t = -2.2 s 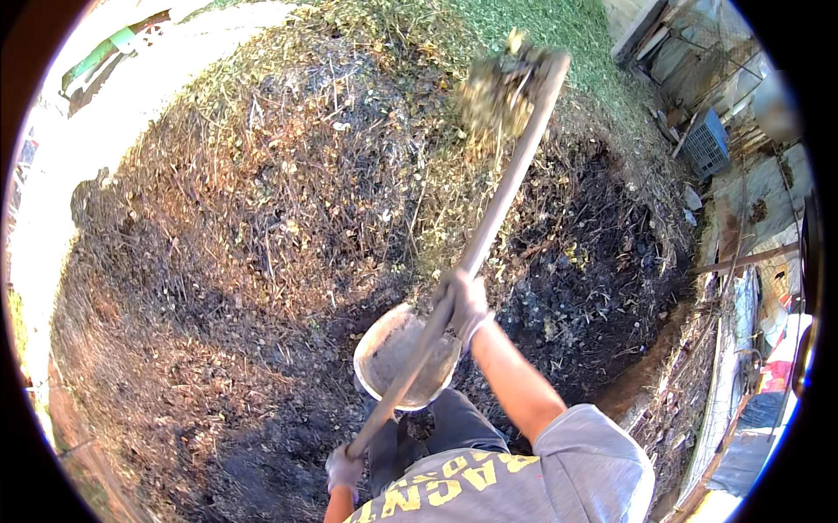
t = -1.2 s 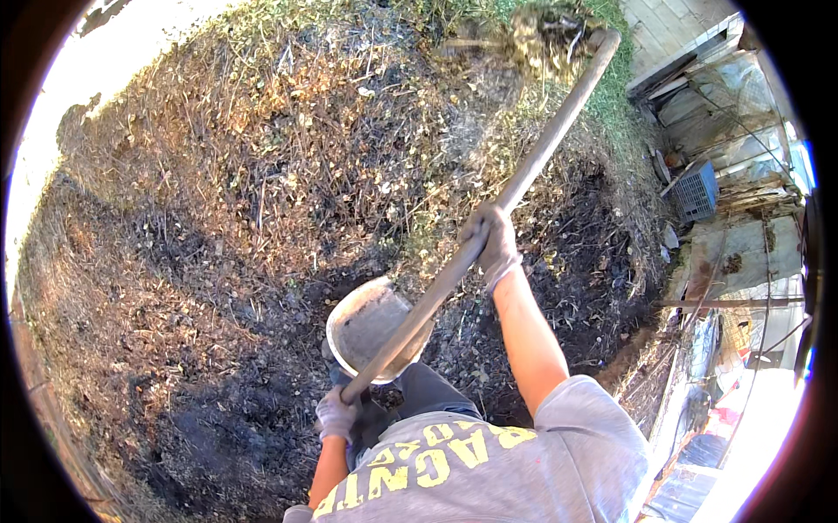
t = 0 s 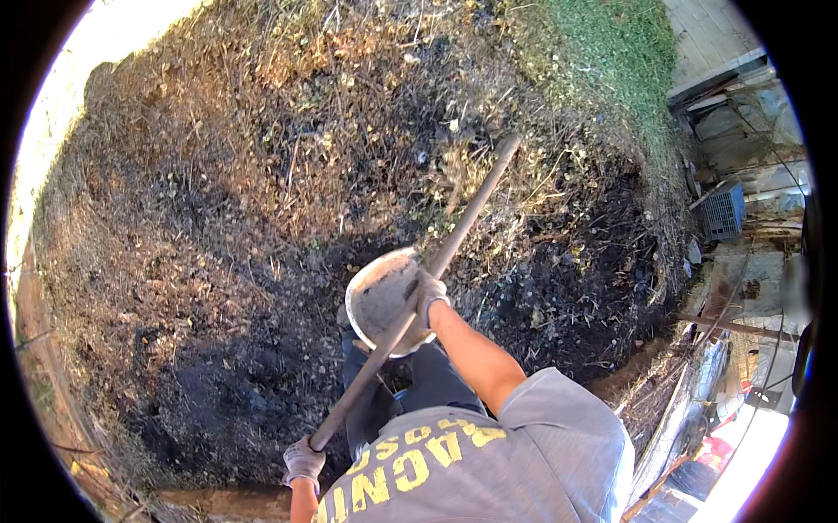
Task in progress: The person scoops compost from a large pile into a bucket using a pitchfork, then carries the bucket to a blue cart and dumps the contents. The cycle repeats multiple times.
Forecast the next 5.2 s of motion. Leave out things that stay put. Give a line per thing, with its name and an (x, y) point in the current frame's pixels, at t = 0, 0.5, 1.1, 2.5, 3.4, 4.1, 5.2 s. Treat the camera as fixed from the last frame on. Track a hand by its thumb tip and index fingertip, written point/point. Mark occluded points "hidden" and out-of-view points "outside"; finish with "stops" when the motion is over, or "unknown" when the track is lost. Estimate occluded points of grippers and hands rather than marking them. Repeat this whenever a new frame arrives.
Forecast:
wooden-handled pitchfork: (429, 277) (522, 182) (442, 308) (499, 246) (518, 230) (450, 267) (401, 344)
left hand: (326, 449)/(320, 440) (375, 362)/(370, 347) (323, 461)/(317, 452) (341, 395)/(336, 384) (375, 377)/(371, 366) (336, 431)/(329, 424) (291, 498)/(279, 490)
right hand: (421, 270)/(420, 276) (511, 161)/(513, 167) (422, 307)/(421, 313) (482, 237)/(483, 244) (507, 220)/(507, 224) (441, 261)/(441, 267) (370, 361)/(371, 365)

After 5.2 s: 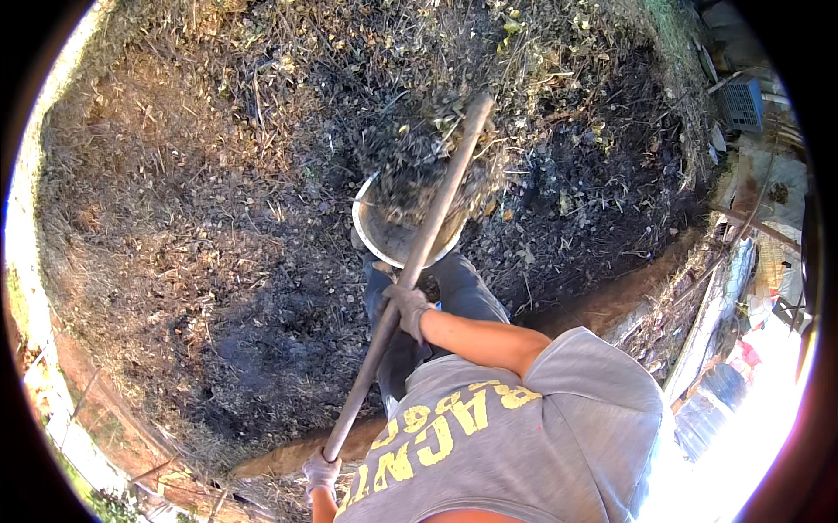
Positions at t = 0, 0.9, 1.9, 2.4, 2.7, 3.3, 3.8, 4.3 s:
wooden-handled pitchfork: (416, 261) (409, 272) (349, 308) (550, 157) (458, 179) (551, 119) (461, 186) (554, 116)
left hand: (340, 453)/(328, 447) (280, 436)/(269, 428) (237, 505)/(221, 490) (387, 302)/(377, 291) (378, 347)/(363, 342) (405, 269)/(395, 260) (359, 360)/(349, 354) (422, 258)/(412, 247)
right hand: (385, 291)/(388, 294) (388, 270)/(387, 278) (332, 300)/(330, 308) (547, 136)/(548, 143) (459, 170)/(458, 175) (557, 95)/(554, 100) (448, 179)/(450, 186) (564, 82)/(562, 90)

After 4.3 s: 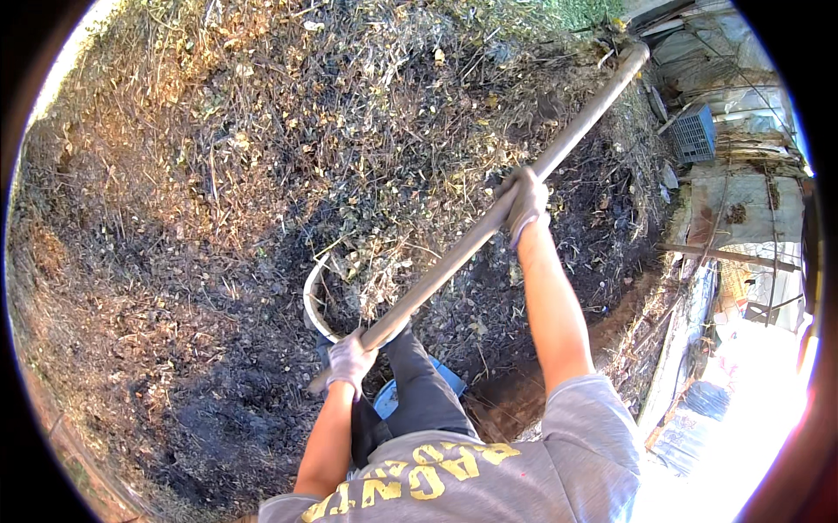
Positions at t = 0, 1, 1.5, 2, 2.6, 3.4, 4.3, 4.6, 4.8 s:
wooden-handled pitchfork: (501, 209) (430, 289) (418, 278) (451, 279) (361, 358) (397, 326) (401, 342) (400, 337) (402, 348)
left hand: (370, 349)/(361, 338) (325, 455)/(316, 447) (345, 412)/(335, 403) (324, 433)/(316, 423) outside/(279, 520) (308, 456)/(297, 446) (304, 478)/(296, 471) (334, 438)/(321, 428) (347, 435)/(337, 426)
right hand: (514, 174)/(511, 183) (408, 288)/(412, 294) (433, 232)/(431, 238) (442, 269)/(442, 274) (336, 377)/(338, 380) (409, 292)/(407, 299) (410, 298)/(410, 303) (425, 272)/(427, 280) (434, 263)/(436, 270)

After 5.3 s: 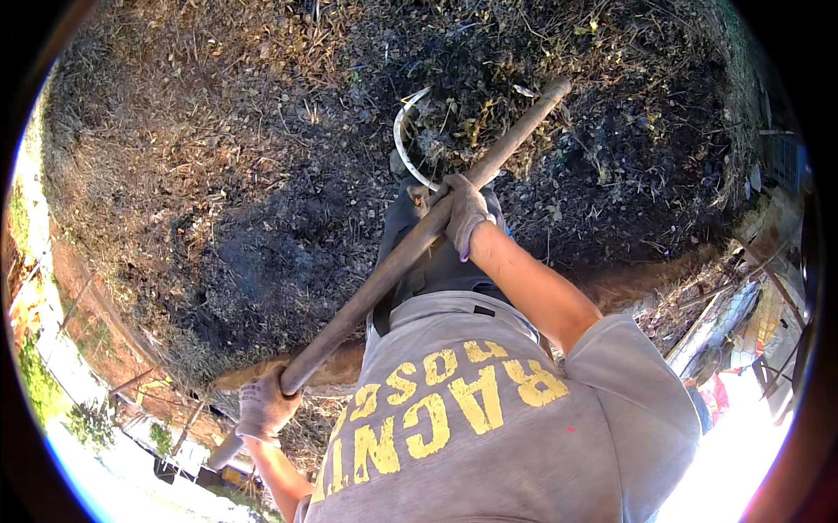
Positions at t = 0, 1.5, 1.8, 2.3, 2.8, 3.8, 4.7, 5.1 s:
wooden-handled pitchfork: (419, 242) (509, 142) (487, 178) (498, 144) (518, 184) (455, 203) (493, 196) (479, 200)
left hand: (298, 390)/(290, 373) (430, 255)/(419, 245) (376, 335)/(368, 328) (417, 267)/(407, 258) (380, 303)/(374, 293) (377, 356)/(366, 348) (384, 269)/(379, 258) (409, 284)/(399, 276)
right hand: (444, 179)/(443, 191) (532, 85)/(533, 91) (476, 173)/(479, 174) (520, 94)/(520, 98) (522, 163)/(522, 167) (449, 178)/(451, 185) (551, 136)/(551, 147) (512, 136)/(513, 144)

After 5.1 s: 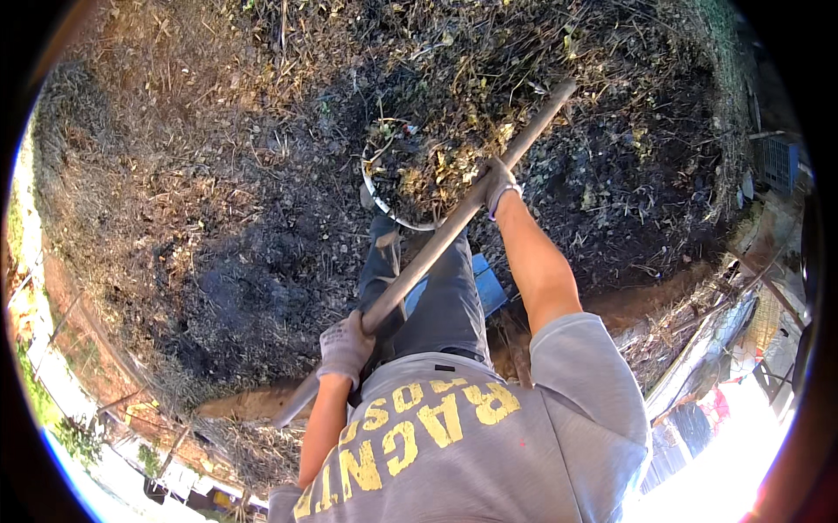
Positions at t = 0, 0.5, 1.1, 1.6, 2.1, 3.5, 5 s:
wooden-handled pitchfork: (445, 233) (479, 242) (508, 221) (498, 267) (530, 348) (280, 320) (294, 268)
left hand: (366, 325)/(357, 316) (307, 360)/(302, 349) (383, 284)/(379, 267) (333, 334)/(328, 317) (305, 403)/(296, 391) (219, 424)/(213, 412) (251, 335)/(250, 324)
right hand: (485, 160)/(486, 168) (458, 196)/(459, 204) (534, 171)/(533, 179) (503, 172)/(502, 177) (472, 182)/(467, 194) (360, 229)/(357, 240) (417, 184)/(410, 195)

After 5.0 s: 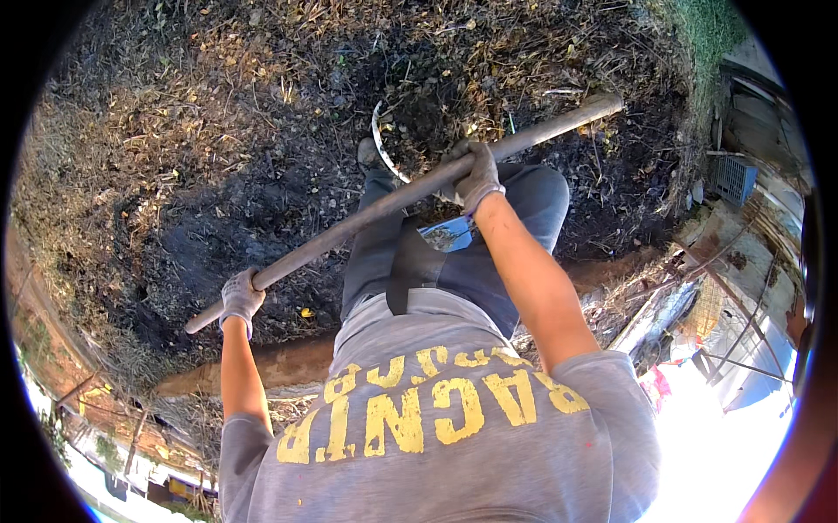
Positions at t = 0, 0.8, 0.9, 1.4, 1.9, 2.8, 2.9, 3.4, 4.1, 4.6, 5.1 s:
wooden-handled pitchfork: (412, 191) (609, 89) (661, 10) outside outside (449, 10) (442, 20) stops
white bucket: (429, 133) (429, 133) (429, 133) (429, 133) (429, 133) (435, 135) (432, 135) (420, 141) (438, 134) (362, 154) (146, 142)
left hand: (258, 290)/(256, 278) (335, 256)/(323, 245) (348, 198)/(333, 189) (356, 31)/(330, 17) (310, 42)/(290, 31) (377, 56)/(369, 52) (378, 74)/(370, 75) (383, 84)/(385, 87) (365, 116)/(366, 116) (253, 210)/(260, 197) (98, 271)/(104, 256)
right hand: (465, 145)/(458, 153) (531, 64)/(523, 64) outside (475, 174)/(472, 174) (466, 225)/(462, 225) (456, 184)/(448, 181) (455, 185)/(447, 183) (455, 182)/(446, 180) (514, 165)/(510, 156) (510, 66)/(499, 66) outside

